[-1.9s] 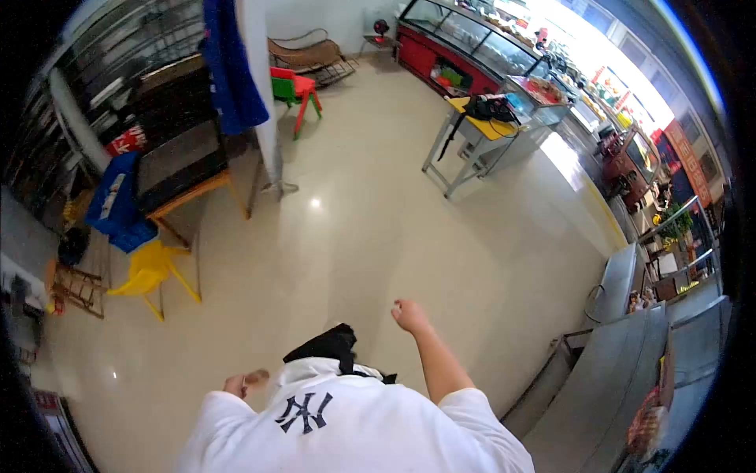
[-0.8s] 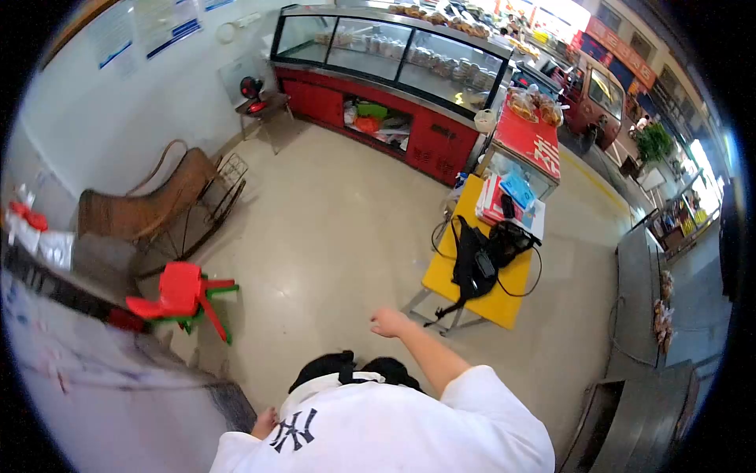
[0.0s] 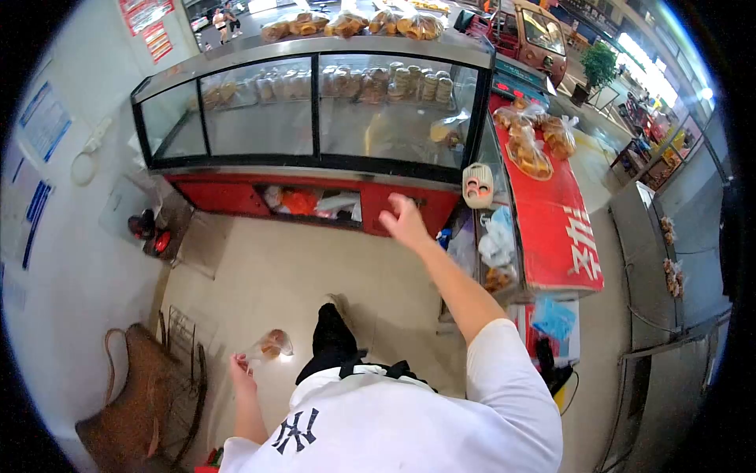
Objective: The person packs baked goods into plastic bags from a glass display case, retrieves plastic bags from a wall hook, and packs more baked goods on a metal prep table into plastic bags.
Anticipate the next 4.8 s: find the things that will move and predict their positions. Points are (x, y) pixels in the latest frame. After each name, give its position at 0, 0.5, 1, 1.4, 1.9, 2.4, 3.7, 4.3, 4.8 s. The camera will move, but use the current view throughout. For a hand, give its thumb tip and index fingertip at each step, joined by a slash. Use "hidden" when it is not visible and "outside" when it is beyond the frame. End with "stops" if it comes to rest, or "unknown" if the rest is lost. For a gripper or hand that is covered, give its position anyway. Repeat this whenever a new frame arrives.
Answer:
small clear bag of brown round cakes: (270, 345) (279, 256) (307, 190) (334, 150) (394, 124) (391, 134) hidden (386, 135) (386, 135)
black-framed sliding glass door: (396, 109) (393, 109) (392, 100) (320, 93) (317, 86) stops
thin clear plastic bag: hidden hidden hidden hidden hidden hidden (390, 80) (411, 100) (419, 134)
stack of golden round cakes: hidden hidden hidden hidden hidden hidden (386, 82) (406, 102) (417, 133)
left hand: (238, 353)/(244, 357) (264, 235)/(267, 245) (295, 145)/(295, 154) (341, 104)/(340, 111) (389, 85)/(389, 87) (396, 96)/(396, 100) (386, 85)/(389, 88) (409, 109)/(409, 95) (413, 135)/(416, 132)
right hand: (389, 214)/(398, 198) (460, 110)/(472, 112) (455, 106)/(470, 111) (379, 98)/(381, 86) (408, 100)/(411, 96) (409, 95)/(412, 94) (394, 79)/(399, 76) (412, 100)/(414, 101) (435, 123)/(431, 126)

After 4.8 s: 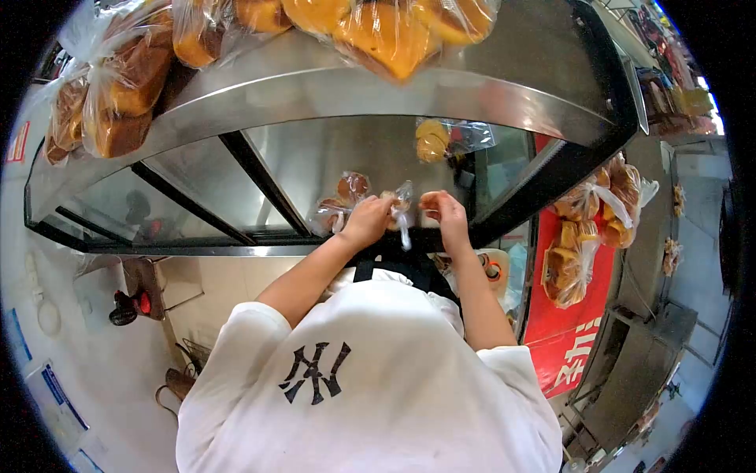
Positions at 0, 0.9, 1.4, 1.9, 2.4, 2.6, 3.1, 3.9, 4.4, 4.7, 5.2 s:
thin clear plastic bag: (400, 209) (393, 216) (397, 212) (384, 204) (382, 205) (374, 197) (381, 204) (433, 190) (399, 194) (403, 175) (403, 175)
stack of golden round cakes: (396, 209) (389, 209) (393, 207) (384, 206) (376, 207) (375, 206) (373, 205) (410, 194) (465, 203) (384, 257) (392, 187)
left hand: (390, 215)/(394, 204) (371, 222)/(378, 210) (379, 231)/(378, 221) (376, 243)/(391, 226) (368, 256)/(372, 256) (371, 259)/(376, 259) (360, 261)/(365, 253) (377, 216)/(378, 195) (347, 216)/(347, 216) (331, 226)/(330, 222) (320, 237)/(320, 238)
right hand: (431, 197)/(424, 200) (414, 218)/(414, 199) (417, 219)/(421, 214) (404, 216)/(403, 205) (402, 226)/(400, 223) (368, 229)/(368, 210) (368, 226)/(365, 193) (403, 208)/(424, 171) (458, 216)/(478, 169) (404, 237)/(358, 229) (390, 186)/(401, 164)

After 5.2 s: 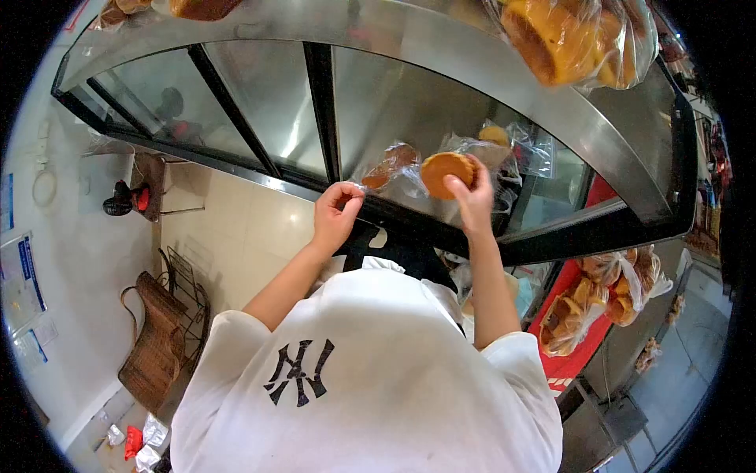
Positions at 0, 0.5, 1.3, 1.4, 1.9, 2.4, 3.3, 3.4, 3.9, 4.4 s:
small clear bag of brown round cakes: (390, 169) (384, 160) (364, 179) (362, 178) (379, 193) (363, 192) (359, 176) (356, 176) (363, 188) (381, 191)
stack of golden round cakes: (448, 175) (383, 189) (366, 180) (364, 179) (389, 195) (372, 197) (368, 179) (367, 177) (365, 190) (383, 191)
left hand: (358, 194)/(358, 195) (354, 182)/(350, 171) (382, 241)/(374, 183) (381, 241)/(373, 181) (412, 237)/(406, 173) (409, 245)/(397, 182) (385, 189)/(380, 154) (398, 203)/(391, 165) (397, 214)/(388, 173) (352, 182)/(363, 164)
right hand: (448, 173)/(463, 157) (383, 182)/(373, 176) (363, 185)/(383, 164) (362, 185)/(386, 163) (418, 206)/(423, 188) (378, 203)/(368, 188) (378, 188)/(383, 170) (387, 189)/(395, 171) (414, 176)/(440, 156) (420, 184)/(418, 173)

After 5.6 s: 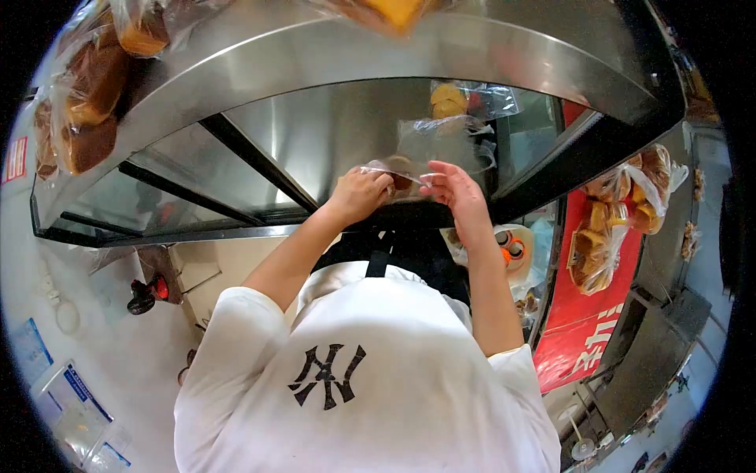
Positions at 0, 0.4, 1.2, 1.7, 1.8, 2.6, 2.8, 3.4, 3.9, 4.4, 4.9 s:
small clear bag of brown round cakes: (396, 176) (396, 174) (414, 180) (398, 181) (386, 186) (386, 200) (395, 188) (393, 177) (386, 181) (384, 183) (390, 177)
stack of golden round cakes: (398, 173) hidden hidden (399, 181) (386, 186) hidden hidden hidden hidden (383, 187) (392, 177)
left hand: (387, 194)/(390, 180) (385, 189)/(389, 176) (393, 200)/(398, 185) (373, 196)/(370, 193) (388, 209)/(384, 208) (393, 191)/(386, 188) (393, 194)/(388, 190) (388, 186)/(385, 185) (383, 185)/(382, 182) (373, 183)/(368, 182) (365, 181)/(353, 186)
right hand: (449, 167)/(429, 164) (442, 170)/(418, 169) (444, 169)/(423, 163) (418, 150)/(410, 144) (388, 153)/(382, 147) (395, 207)/(390, 197) (394, 190)/(398, 172) (394, 185)/(394, 172) (388, 171)/(391, 154) (388, 167)/(400, 167) (415, 163)/(425, 169)

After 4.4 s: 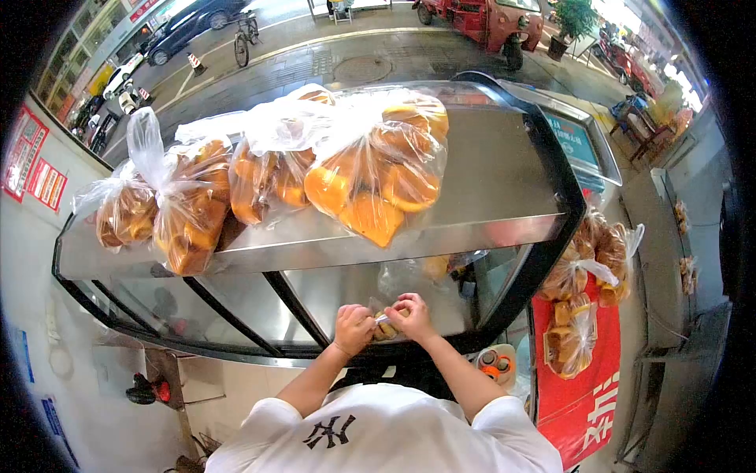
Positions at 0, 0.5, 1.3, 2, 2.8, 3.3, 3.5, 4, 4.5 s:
small clear bag of brown round cakes: (384, 324) (389, 320) (384, 316) (381, 304) stops
stack of golden round cakes: (384, 328) (391, 320) (384, 321) (381, 295) (385, 296) (385, 297) (387, 292) (387, 294) hidden
left hand: (376, 325)/(372, 324) (370, 324)/(361, 328) (382, 313)/(379, 313) (371, 295)/(371, 299) (376, 301)/(373, 302) (378, 292)/(376, 294) (380, 289)/(384, 292) (379, 307)/(379, 303) (382, 304)/(382, 302)
right hand: (387, 312)/(396, 312) (408, 308)/(416, 312) (387, 305)/(388, 300) (381, 308)/(380, 307) (383, 303)/(385, 304) (381, 306)/(383, 303) (379, 307)/(382, 305) (380, 305)/(384, 303) (381, 293)/(383, 286)

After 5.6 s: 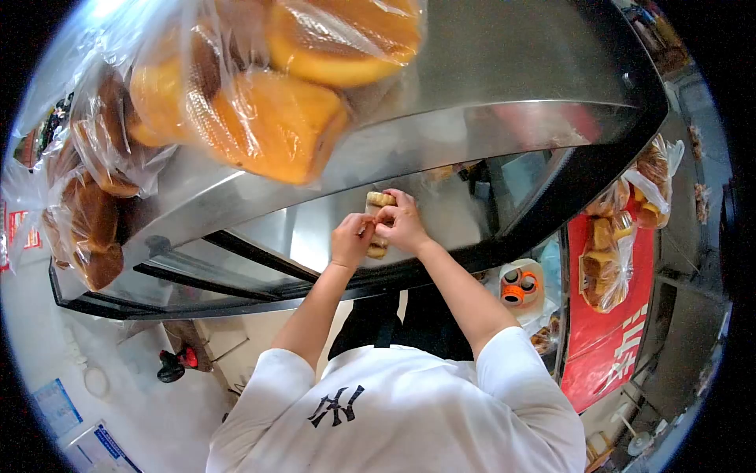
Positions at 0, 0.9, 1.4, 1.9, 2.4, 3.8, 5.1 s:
small clear bag of brown round cakes: (378, 223) (361, 247) (386, 233) (342, 189) (356, 196) hidden hidden
black-framed sliding glass door: (201, 274) (201, 274) (201, 274) (201, 274) (201, 274) (184, 283) (403, 360)
thin clear plastic bag: hidden (343, 210) (343, 210) (343, 210) (343, 210) (381, 259) (422, 469)
stack of golden round cakes: (379, 213) (361, 247) (380, 230) (339, 187) (354, 195) hidden hidden
left hand: (374, 224)/(371, 219) (368, 254)/(365, 255) (376, 237)/(386, 232) (330, 220)/(337, 204) (374, 209)/(351, 197) (298, 304)/(265, 269) (497, 397)/(511, 379)
right hand: (379, 225)/(380, 220) (384, 250)/(349, 229) (391, 249)/(391, 220) (348, 202)/(346, 168) (351, 206)/(346, 183) (400, 228)/(398, 223) (427, 461)/(430, 458)

